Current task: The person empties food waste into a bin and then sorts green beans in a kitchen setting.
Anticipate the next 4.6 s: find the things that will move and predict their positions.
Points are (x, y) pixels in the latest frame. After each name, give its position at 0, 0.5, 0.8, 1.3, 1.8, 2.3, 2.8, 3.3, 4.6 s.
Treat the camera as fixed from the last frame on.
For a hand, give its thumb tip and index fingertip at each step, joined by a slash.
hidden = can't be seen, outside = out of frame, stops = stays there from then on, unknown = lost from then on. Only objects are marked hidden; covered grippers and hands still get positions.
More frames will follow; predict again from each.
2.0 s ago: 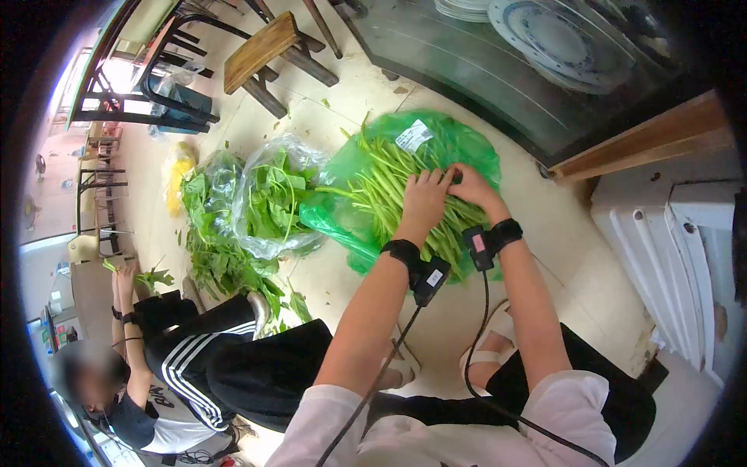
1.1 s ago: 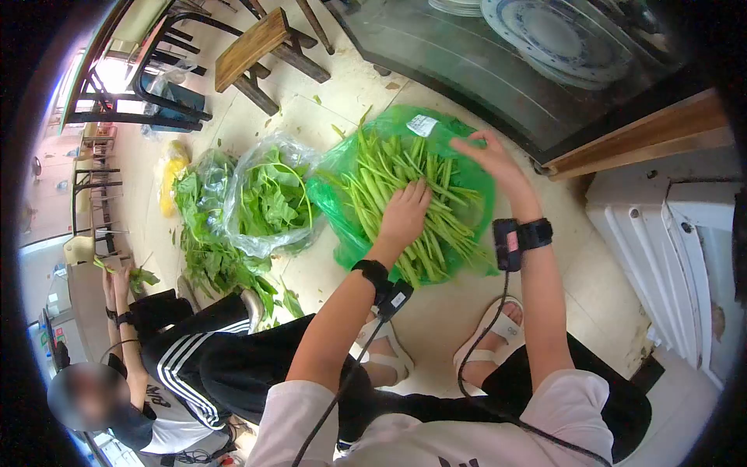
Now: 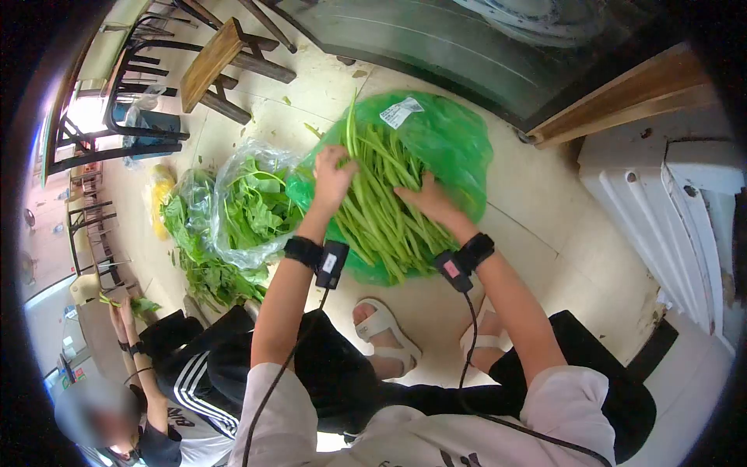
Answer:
green plastic bag: (409, 169) (406, 172) (390, 179) (368, 182) (381, 174) (373, 175) (373, 176) (384, 173) (361, 185)
bunch of green vegetable stems: (385, 201) (396, 196) (390, 197) (392, 190) (381, 190) (377, 190) (377, 192) (399, 191) (379, 188)
left hand: (352, 161)/(350, 155) (342, 160)/(322, 158) (319, 203)/(308, 202) (285, 191)/(294, 187) (291, 152)/(291, 152) (249, 160)/(249, 160) (255, 155)/(255, 150) (262, 147)/(267, 147) (363, 286)/(361, 264)
right hand: (400, 188)/(427, 168) (434, 141)/(445, 139) (432, 103)/(421, 98) (438, 81)/(434, 77) (372, 125)/(394, 90) (335, 174)/(365, 121) (347, 173)/(372, 124) (340, 203)/(316, 176) (430, 167)/(447, 158)

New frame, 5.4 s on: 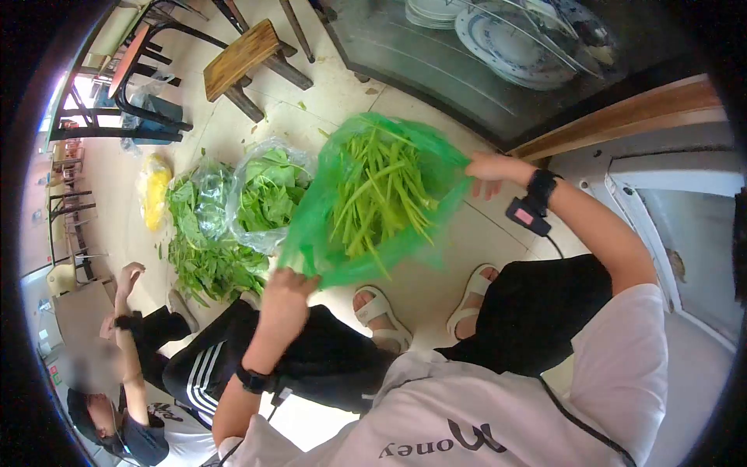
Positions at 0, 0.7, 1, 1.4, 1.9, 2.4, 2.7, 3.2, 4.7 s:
green plastic bag: (373, 201) (337, 222) (298, 210) (285, 238) (300, 261) (314, 245) (357, 273) (374, 224) (355, 225)
bunch of green vegetable stems: (376, 193) (355, 199) (331, 206) (321, 220) (322, 241) (335, 235) (360, 256) (358, 219) (336, 225)
left hand: (305, 294)/(316, 281) (239, 293)/(217, 293) (179, 251)/(170, 254) (150, 297)/(146, 298) (149, 334)/(144, 320) (189, 240)/(171, 223) (315, 216)/(300, 173) (391, 263)/(396, 241) (392, 207)/(389, 200)
right hand: (466, 175)/(468, 177) (434, 128)/(429, 118) (441, 90)/(433, 87) (481, 127)/(471, 122) (522, 151)/(503, 137) (464, 166)/(460, 137) (422, 221)/(409, 202) (471, 209)/(457, 158) (415, 197)/(401, 166)

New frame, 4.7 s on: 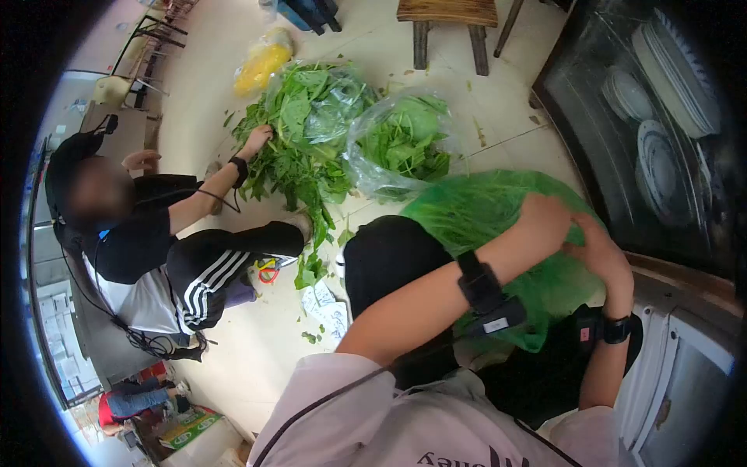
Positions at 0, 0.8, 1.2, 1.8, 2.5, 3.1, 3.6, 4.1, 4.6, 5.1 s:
green plastic bag: (502, 228) (503, 223) (498, 225) (504, 224) (507, 231) (512, 237) (510, 250) (514, 245) (504, 236) (162, 373)
bunch of green vegetable stems: (484, 216) (484, 209) (482, 210) (486, 211) (490, 213) (503, 221) (518, 237) (519, 226) (499, 208) (146, 341)
left hand: (548, 237)/(547, 229) (548, 234)/(547, 227) (552, 245)/(553, 234) (550, 253)/(552, 243) (548, 259)/(551, 247) (530, 322)/(530, 306) (497, 356)/(514, 342) (487, 343)/(491, 330) (497, 364)/(502, 362) (136, 355)/(119, 329)
right hand: (570, 243)/(573, 209) (563, 258)/(567, 235) (557, 263)/(561, 245) (556, 265)/(559, 247) (555, 272)/(560, 255) (576, 277)/(585, 248) (546, 283)/(555, 278) (601, 262)/(583, 255) (594, 245)/(593, 229) unknown

